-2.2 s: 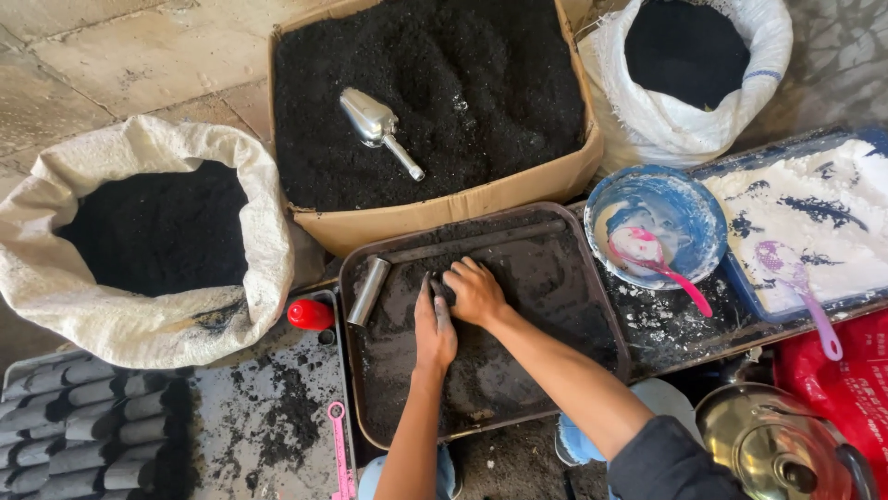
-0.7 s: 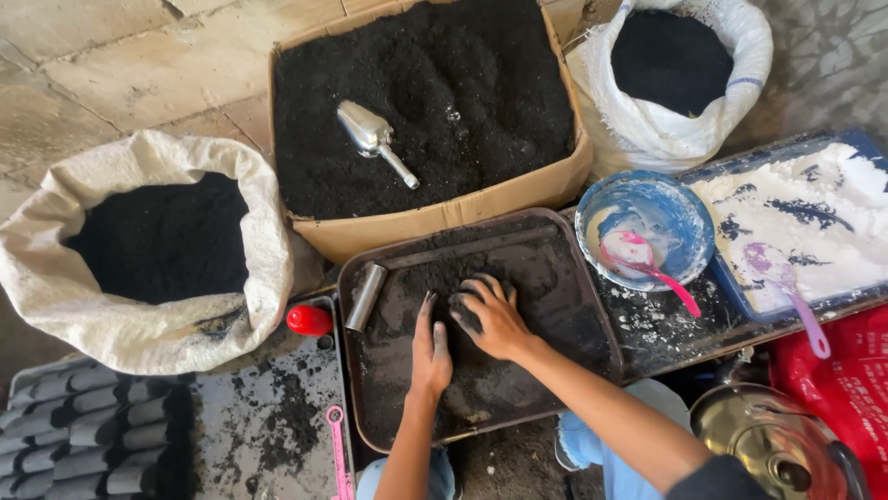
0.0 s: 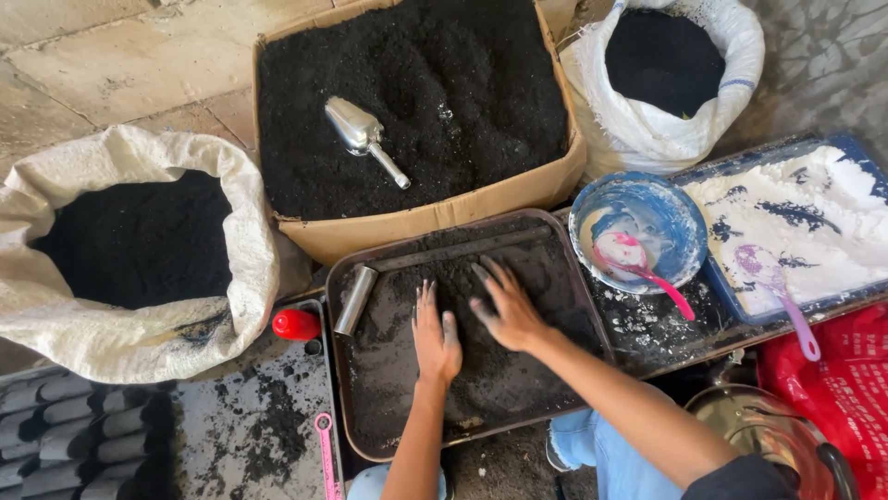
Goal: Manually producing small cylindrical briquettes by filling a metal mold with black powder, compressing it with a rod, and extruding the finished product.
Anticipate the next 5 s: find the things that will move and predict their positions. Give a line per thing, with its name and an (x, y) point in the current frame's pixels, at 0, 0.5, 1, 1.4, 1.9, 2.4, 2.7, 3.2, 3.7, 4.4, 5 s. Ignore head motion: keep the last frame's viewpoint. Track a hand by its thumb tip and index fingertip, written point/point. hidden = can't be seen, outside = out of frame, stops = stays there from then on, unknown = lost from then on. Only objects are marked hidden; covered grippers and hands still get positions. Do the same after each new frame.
dark compressing rod: (458, 251) (458, 251) (458, 251) (458, 251) (458, 251) (458, 251) (458, 251) (458, 251) (458, 251) (457, 255) (453, 276)
damp black briquette mixture: (465, 312) (451, 306) (450, 305) (449, 321) (443, 302) (462, 327) (459, 317) (442, 304) (461, 328) stops
left hand: (446, 314)/(436, 282) (444, 318)/(440, 287) (419, 301)/(438, 296) (418, 325)/(412, 292) (416, 318)/(415, 286) (432, 349)/(400, 318) (430, 298)/(415, 267) (418, 297)/(437, 286) (433, 308)/(437, 307) (442, 327)/(423, 302) (441, 326)/(423, 295)
right hand: (471, 306)/(470, 268) (445, 318)/(455, 317) (452, 283)/(449, 279) (441, 360)/(430, 306) (440, 302)/(432, 281) (506, 353)/(494, 290) (452, 308)/(452, 269) (443, 295)/(437, 293) (474, 350)/(463, 323) (501, 266)/(490, 250) (499, 288)/(489, 271)

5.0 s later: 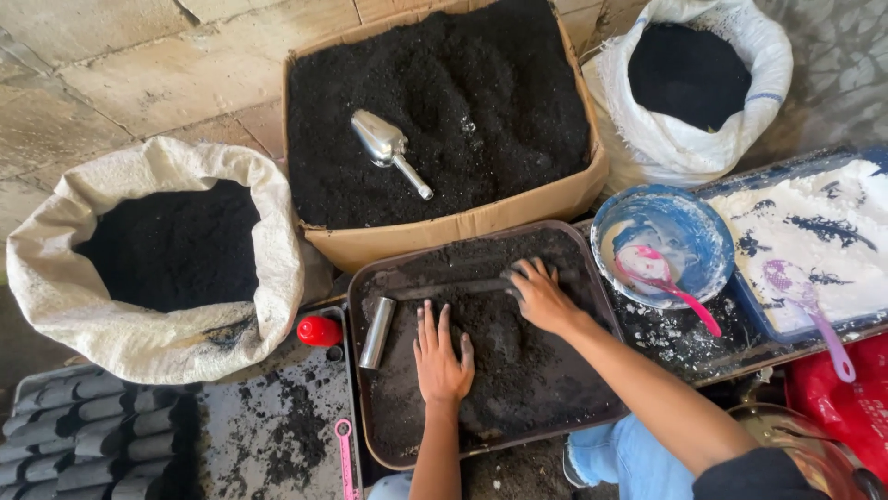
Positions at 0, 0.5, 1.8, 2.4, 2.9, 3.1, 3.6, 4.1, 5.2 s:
dark compressing rod: (475, 286) (473, 266) (472, 274) stops
left hand: (463, 336)/(446, 305) (464, 338)/(444, 307) (464, 340)/(444, 310) (455, 354)/(447, 323) (463, 340)/(443, 311) (461, 338)/(443, 310) (463, 340)/(443, 312) (459, 340)/(443, 313) (456, 336)/(450, 314)
right hand: (521, 300)/(510, 282) (509, 268)/(499, 264) (406, 269)/(466, 241) (411, 266)/(432, 265) (441, 259)/(437, 257) (455, 284)/(458, 278) (414, 287)/(389, 285) (467, 263)/(438, 274) (471, 350)/(469, 309)

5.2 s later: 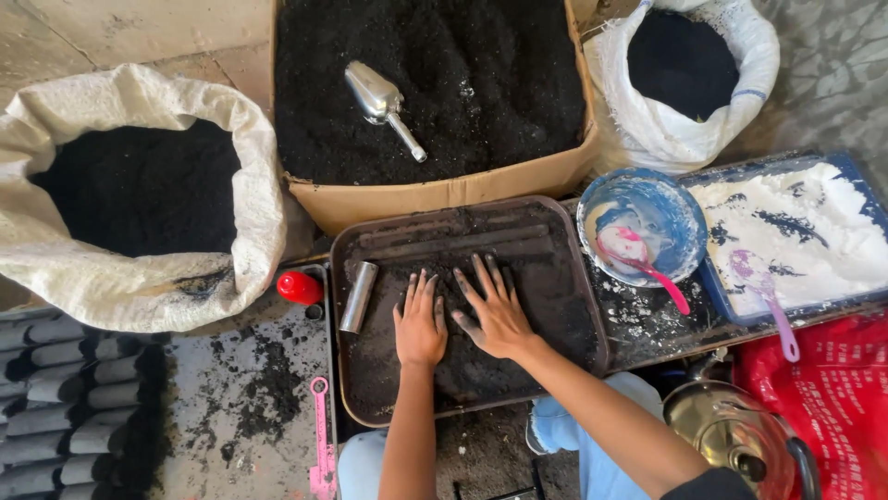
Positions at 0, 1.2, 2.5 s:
right hand: (456, 312)/(456, 274) (444, 276)/(459, 283) (463, 331)/(465, 301)

